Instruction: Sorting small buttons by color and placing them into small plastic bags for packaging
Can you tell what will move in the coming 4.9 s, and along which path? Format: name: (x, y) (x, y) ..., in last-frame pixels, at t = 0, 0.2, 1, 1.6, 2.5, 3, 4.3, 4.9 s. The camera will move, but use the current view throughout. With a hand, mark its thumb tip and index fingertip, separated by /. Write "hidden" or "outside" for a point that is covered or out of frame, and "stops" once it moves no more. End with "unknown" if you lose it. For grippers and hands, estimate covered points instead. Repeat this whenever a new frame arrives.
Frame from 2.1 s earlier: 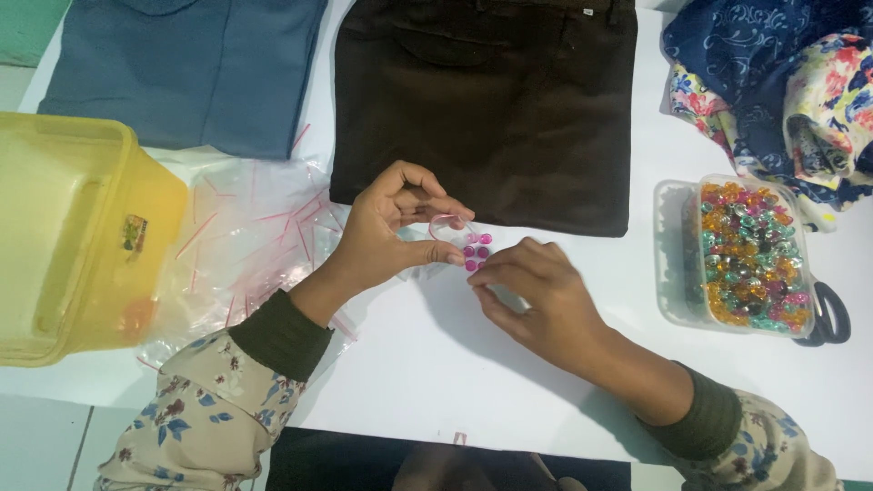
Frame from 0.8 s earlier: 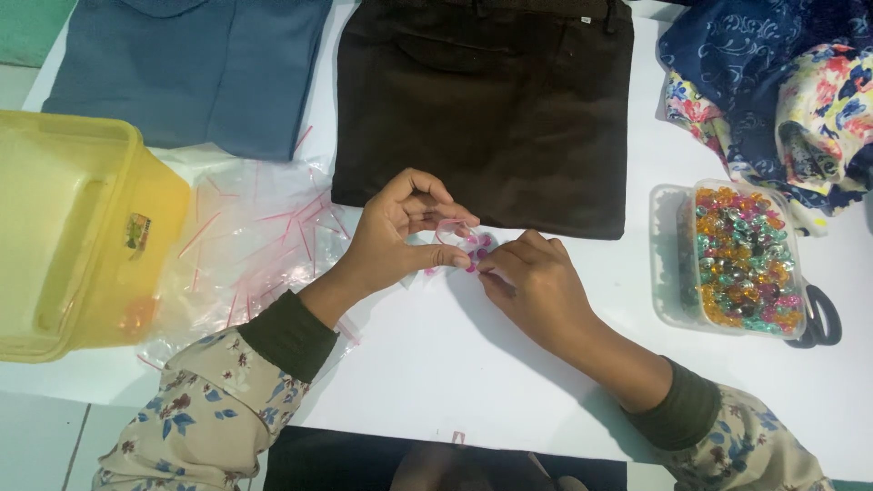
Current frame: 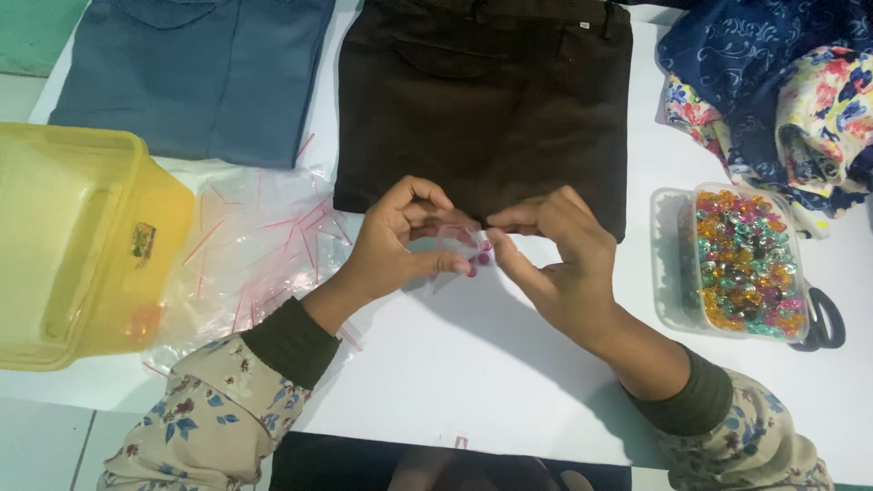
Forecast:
small clear zip bag: (452, 254) (442, 243) (459, 255) (437, 233) (460, 263) (442, 237) (444, 237) (462, 258)
left hand: (476, 267)/(450, 205) (463, 252)/(436, 196) (480, 279)/(455, 210) (455, 233)/(419, 180) (484, 268)/(457, 201) (459, 235)/(430, 184) (463, 239)/(433, 183) (482, 266)/(455, 203)
right hand: (488, 228)/(491, 226) (469, 272)/(471, 263) (479, 251)/(472, 240) (472, 264)/(465, 258) (485, 239)/(484, 233) (487, 259)/(479, 252) (488, 249)/(487, 237) (473, 241)/(475, 219)

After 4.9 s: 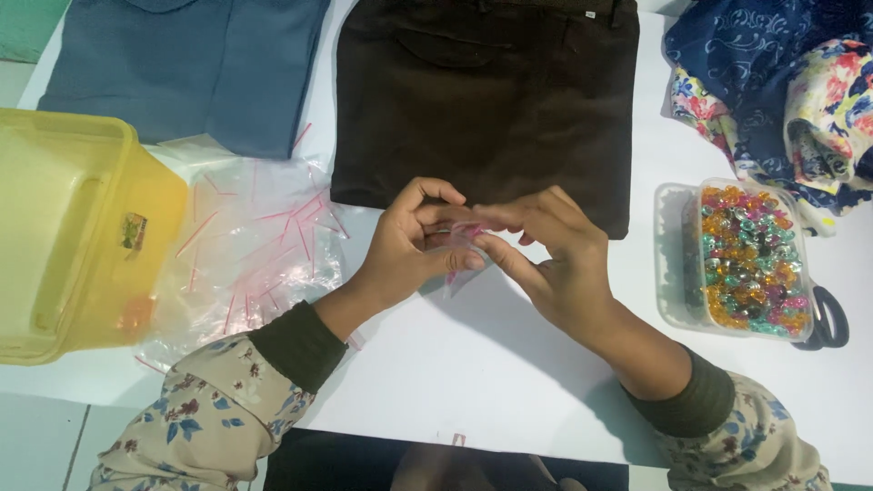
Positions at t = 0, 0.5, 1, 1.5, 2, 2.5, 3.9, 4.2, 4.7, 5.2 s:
small clear zip bag: (462, 254) (439, 227) (453, 242) (456, 256) (464, 240) (467, 245) outside outside (91, 309) (91, 309)
pink button: (472, 242) (471, 243) (503, 209) hidden hidden hidden hidden hidden hidden hidden
left hand: (483, 262)/(456, 197) (454, 216)/(424, 171) (466, 229)/(441, 175) (463, 228)/(451, 177) (484, 270)/(474, 192) (477, 230)/(473, 216) outside outside (17, 292)/(27, 285) outside
right hand: (474, 237)/(476, 214) (472, 252)/(467, 240) (501, 207)/(503, 197) (474, 237)/(472, 219) (480, 233)/(486, 224) (482, 230)/(485, 207) outside (37, 276)/(34, 284) (106, 286)/(97, 250) (18, 259)/(29, 264)

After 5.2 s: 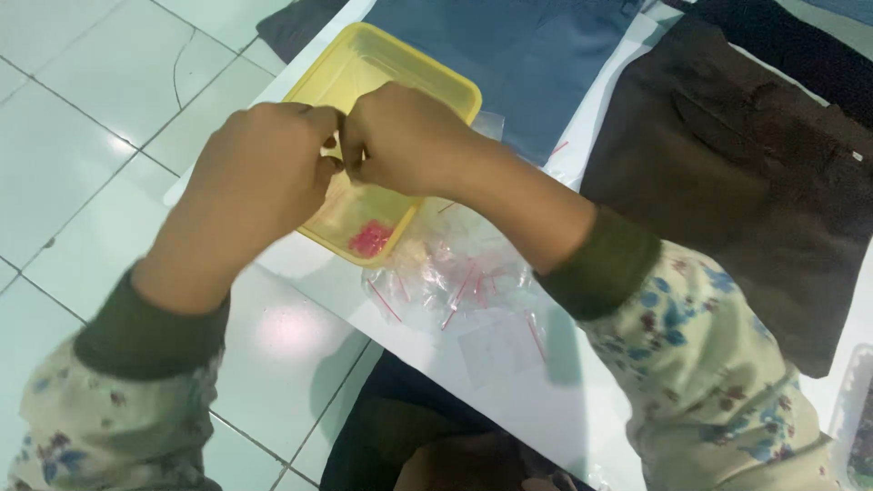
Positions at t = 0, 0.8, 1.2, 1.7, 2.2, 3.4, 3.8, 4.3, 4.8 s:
pink button: hidden hidden hidden hidden hidden hidden outside (697, 330) (675, 310)
pink button: hidden hidden hidden hidden hidden hidden outside (703, 339) (695, 321)
left hand: (317, 165)/(321, 148) (758, 376)/(787, 396) outside outside outside outside outside (717, 339)/(730, 336) (688, 322)/(702, 312)
right hand: (359, 171)/(361, 177) outside outside outside outside outside outside (719, 348)/(731, 338) (712, 327)/(716, 318)

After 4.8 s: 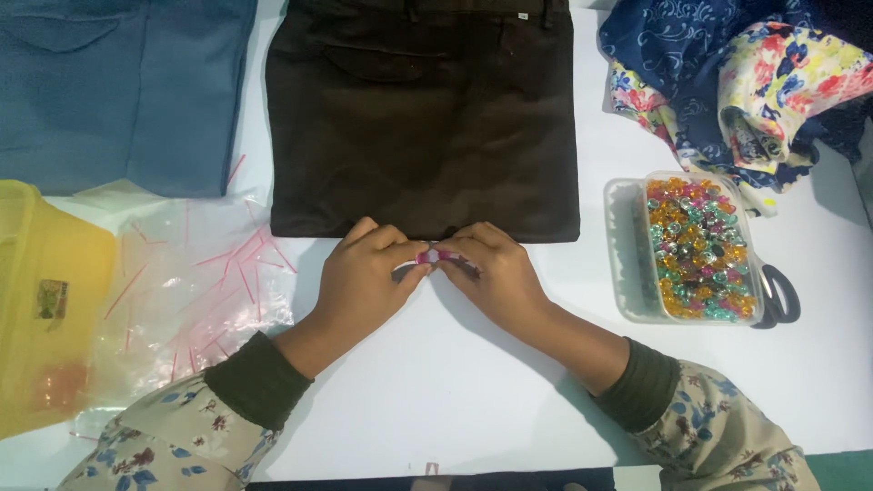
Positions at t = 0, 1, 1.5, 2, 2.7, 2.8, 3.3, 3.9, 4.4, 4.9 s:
pink button: hidden hidden hidden hidden hidden hidden hidden hidden (667, 206) (710, 212)
left hand: (421, 267)/(424, 252) (682, 229)/(690, 220) (688, 195)/(696, 195) (692, 199)/(703, 201) (699, 195)/(706, 191) (696, 195)/(704, 190) (704, 207)/(710, 196) (705, 216)/(712, 206) (616, 228)/(635, 217) (697, 204)/(705, 202)
right hand: (442, 259)/(437, 250) (745, 213)/(743, 204) (726, 231)/(721, 211) (719, 236)/(716, 214) (725, 214)/(724, 193) (717, 215)/(718, 196) (712, 220)/(710, 202) (720, 215)/(718, 200) (668, 212)/(684, 194) (722, 220)/(726, 203)

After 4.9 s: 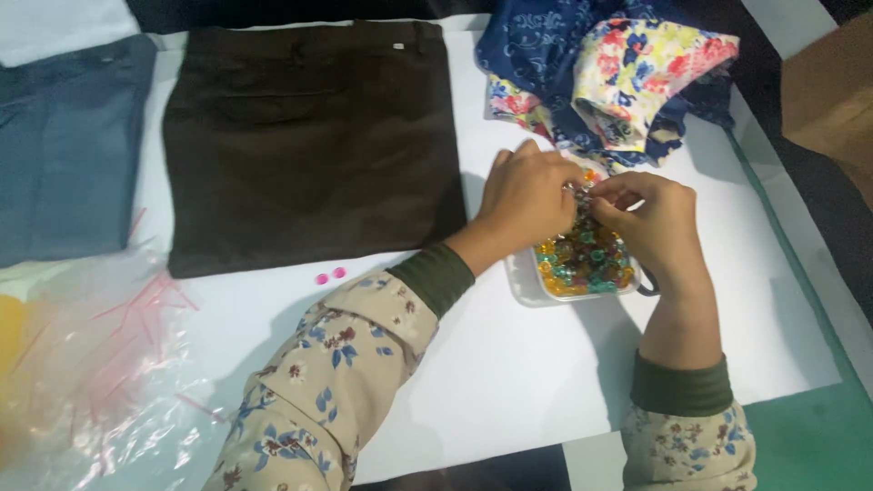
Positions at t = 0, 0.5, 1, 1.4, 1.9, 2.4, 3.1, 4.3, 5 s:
pink button: hidden hidden (344, 274) (327, 295) stops
pink button: (592, 199) (499, 235) (391, 276) (345, 277) stops
left hand: (568, 193)/(576, 190) (564, 193)/(566, 190) (338, 284)/(340, 272) (317, 304)/(317, 294) (330, 287)/(326, 281) (536, 234)/(544, 234) (551, 224)/(550, 224) (560, 239)/(565, 239) (566, 238)/(571, 235)
right hand: (597, 204)/(598, 189) (596, 190)/(598, 175) (389, 283)/(387, 268) (342, 298)/(342, 288) (360, 275)/(361, 264) (594, 205)/(593, 198) (586, 265)/(579, 246) (591, 262)/(583, 252) (602, 240)/(585, 225)

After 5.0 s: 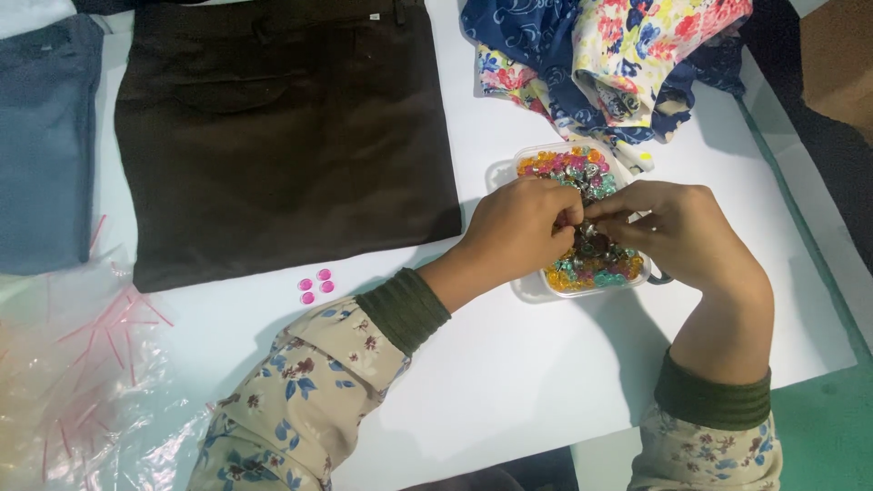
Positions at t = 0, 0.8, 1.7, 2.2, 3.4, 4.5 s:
pink button: hidden (344, 312) (299, 315) (305, 310) stops
pink button: hidden (397, 314) (320, 301) stops
left hand: (565, 228)/(570, 225) (343, 323)/(341, 312) (303, 329)/(292, 319) (433, 288)/(437, 280) (546, 211)/(562, 208) (547, 204)/(549, 196)
right hand: (604, 229)/(585, 213) (380, 328)/(384, 312) (328, 309)/(324, 305) (441, 273)/(444, 258) (604, 251)/(598, 239) (604, 225)/(598, 212)

